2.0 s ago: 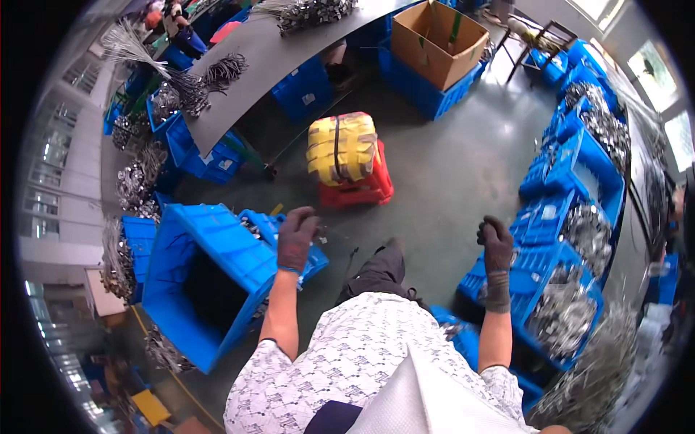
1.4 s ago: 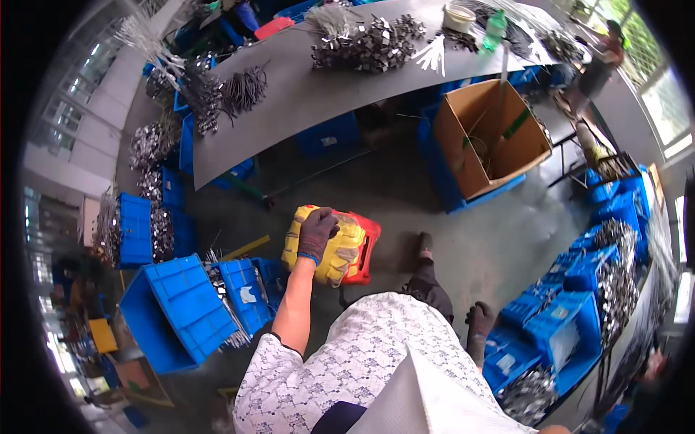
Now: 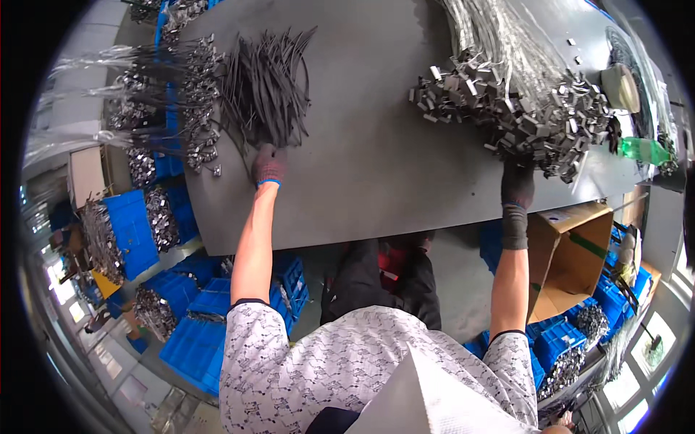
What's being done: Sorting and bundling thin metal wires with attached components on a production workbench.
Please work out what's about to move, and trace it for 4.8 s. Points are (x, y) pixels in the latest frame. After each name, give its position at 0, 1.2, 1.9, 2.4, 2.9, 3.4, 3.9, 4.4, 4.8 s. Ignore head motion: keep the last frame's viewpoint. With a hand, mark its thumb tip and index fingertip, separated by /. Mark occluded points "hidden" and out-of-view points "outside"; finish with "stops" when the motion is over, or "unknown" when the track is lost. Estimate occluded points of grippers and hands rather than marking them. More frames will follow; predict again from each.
silver wire with metal end piece: hidden (481, 222) (461, 271) (456, 259) (452, 247) (434, 139) (373, 76) stops
thin black sleeve: hidden (285, 185) (296, 172) (314, 151) (339, 167) (450, 205) (393, 142) stops
left hand: (279, 149)/(274, 152) (325, 193)/(328, 192) (476, 251)/(476, 247) (419, 202)/(422, 202) (411, 227)/(414, 225) (449, 254)/(445, 252) (370, 179)/(369, 173) (287, 148)/(280, 151) (296, 172)/(301, 178)
right hand: (511, 155)/(522, 154) (466, 271)/(465, 269) (424, 348)/(428, 343) (439, 326)/(439, 319) (433, 325)/(432, 318) (442, 282)/(446, 272) (444, 179)/(458, 167) (489, 159)/(503, 151) (479, 217)/(476, 211)

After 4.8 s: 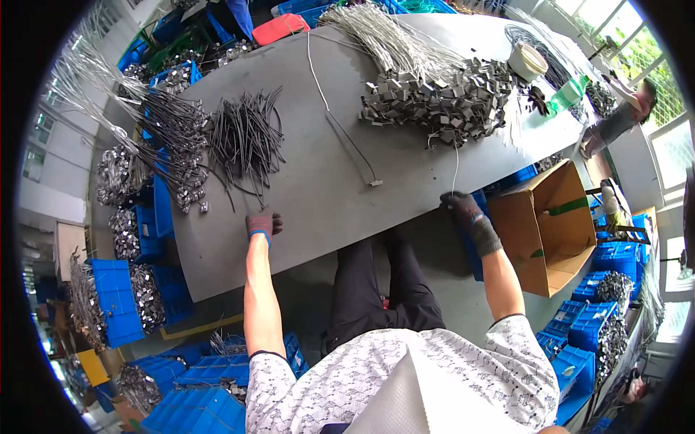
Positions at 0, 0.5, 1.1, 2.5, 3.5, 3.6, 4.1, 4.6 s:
silver wire with metal end piece: (456, 168) (461, 244) (449, 259) (350, 105) stops
thin black sleeve: (257, 190) (430, 189) (358, 95) (356, 155) stops
silver wire with metal end piece: hidden hidden hidden hidden (434, 269) (440, 261) (405, 246) (404, 247)
thin black sleeve: hidden hidden hidden (253, 165) (433, 184) (435, 196) (369, 101) (353, 149)
left hand: (272, 205)/(277, 212) (437, 214)/(437, 217) (393, 129)/(395, 132) (276, 172)/(263, 181) (442, 220)/(441, 222) (447, 221)/(447, 224) (389, 144)/(389, 149) (373, 175)/(373, 179)
right hand: (447, 201)/(443, 198) (457, 364)/(456, 360) (456, 351)/(455, 349) (457, 141)/(460, 136) (459, 355)/(456, 351) (468, 359)/(465, 354) (485, 332)/(484, 331) (475, 331)/(474, 329)

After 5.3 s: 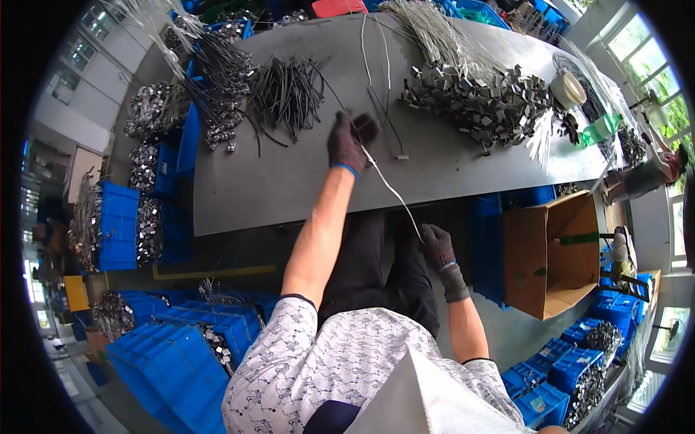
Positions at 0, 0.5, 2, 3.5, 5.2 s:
silver wire with metal end piece: (375, 165) (384, 116) hidden hidden hidden
thin black sleeve: (338, 101) (399, 164) hidden hidden hidden
silver wire with metal end piece: hidden hidden (492, 203) (408, 104) hidden
thin black sleeve: hidden hidden (312, 142) (431, 158) hidden
left hand: (342, 113)/(354, 112) (407, 166)/(411, 169) (334, 160)/(337, 164) (437, 219)/(436, 216) (369, 172)/(369, 172)
right hand: (426, 225)/(420, 232) (415, 216)/(436, 190) (466, 304)/(465, 306) (454, 215)/(445, 211) (449, 366)/(450, 366)

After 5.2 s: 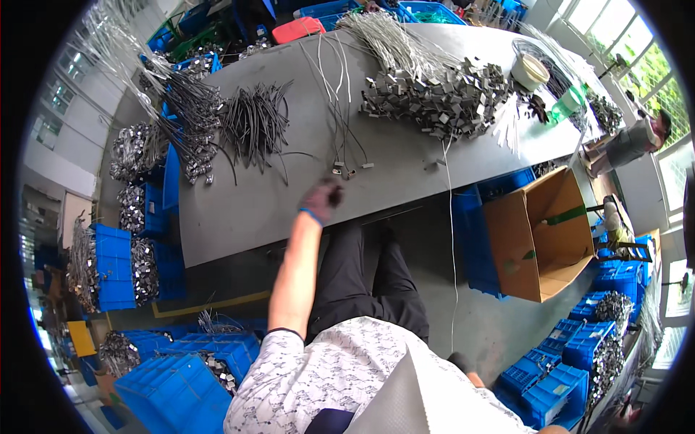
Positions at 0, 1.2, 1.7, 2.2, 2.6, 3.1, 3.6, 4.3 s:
silver wire with metal end piece: (453, 250) (414, 237) (356, 90) hidden hidden hidden hidden hidden
thin black sleeve: (302, 154) (374, 134) (368, 137) hidden hidden hidden hidden hidden
silver wire with metal end piece: hidden (444, 140) (444, 140) (444, 140) (462, 210) (432, 251) (419, 228) (407, 221)
thin black sleeve: hidden hidden hidden (270, 156) (330, 147) (341, 136) (354, 123) (352, 127)
left hand: (334, 184)/(334, 184) (394, 161)/(394, 164) (380, 185)/(382, 187) (282, 173)/(272, 177) (352, 172)/(352, 176) (437, 197)/(437, 202) (378, 130)/(382, 134) (375, 145)/(377, 150)
right hand: (447, 362)/(448, 361) (437, 344)/(436, 342) (383, 184)/(389, 170) (430, 148)/(432, 156) (457, 317)/(457, 319) (414, 369)/(416, 367) (425, 352)/(428, 348) (428, 354)/(430, 353)

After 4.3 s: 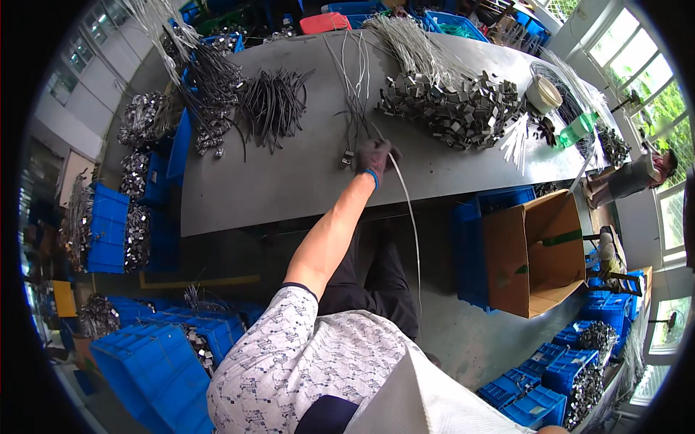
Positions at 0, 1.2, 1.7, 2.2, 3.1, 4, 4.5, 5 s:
silver wire with metal end piece: (414, 222) (376, 98) (376, 98) (376, 98) hidden hidden hidden hidden
thin black sleeve: (372, 126) (391, 133) (391, 133) (391, 133) hidden hidden hidden hidden
silver wire with metal end piece: hidden hidden (467, 185) (458, 250) (429, 239) (436, 286) (405, 237) (366, 111)
thin black sleeve: (240, 138) (243, 129) (244, 139) hidden hidden (416, 226) (372, 163) (397, 161)
left hand: (392, 142)/(393, 147) (260, 152)/(248, 154) (258, 163)/(254, 166) (382, 197)/(384, 194) (419, 123)/(419, 122) (432, 260)/(432, 259) (381, 169)/(391, 170) (413, 216)/(413, 217)
right hand: (418, 362)/(420, 362) (440, 147)/(449, 136) (451, 241)/(449, 241) (430, 369)/(431, 370) (423, 359)/(422, 357) (437, 396)/(435, 394) (434, 367)/(433, 365) (421, 213)/(417, 208)

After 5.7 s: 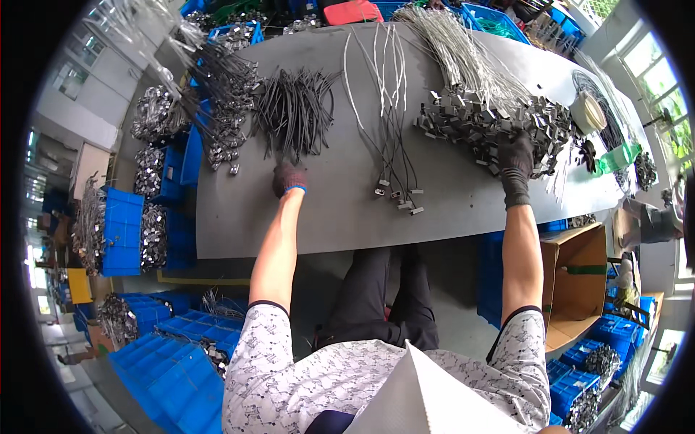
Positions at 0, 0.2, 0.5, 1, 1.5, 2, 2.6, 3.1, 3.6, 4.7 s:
silver wire with metal end piece: hidden hidden (515, 172) (483, 247) (453, 282) (439, 277) (423, 116) hidden hidden hidden
thin black sleeve: hidden hidden (302, 172) (341, 151) (408, 120) (424, 176) (437, 176) hidden hidden hidden
thin black sleeve: hidden hidden hidden hidden hidden hidden hidden hidden (309, 176) (414, 93)
left hand: (304, 165)/(286, 164) (286, 167)/(281, 172) (308, 190)/(308, 196) (431, 222)/(429, 220) (459, 178)/(461, 184) (434, 200)/(433, 201) (445, 239)/(441, 238) (289, 159)/(280, 158) (323, 203)/(324, 206) (454, 159)/(453, 162)
right hand: (503, 134)/(519, 133) (496, 148)/(510, 147) (513, 185)/(510, 187) (462, 356)/(462, 355) (431, 389)/(432, 386) (441, 386)/(440, 384) (460, 227)/(443, 221) (483, 158)/(497, 153) (485, 147)/(490, 143) (455, 380)/(454, 377)

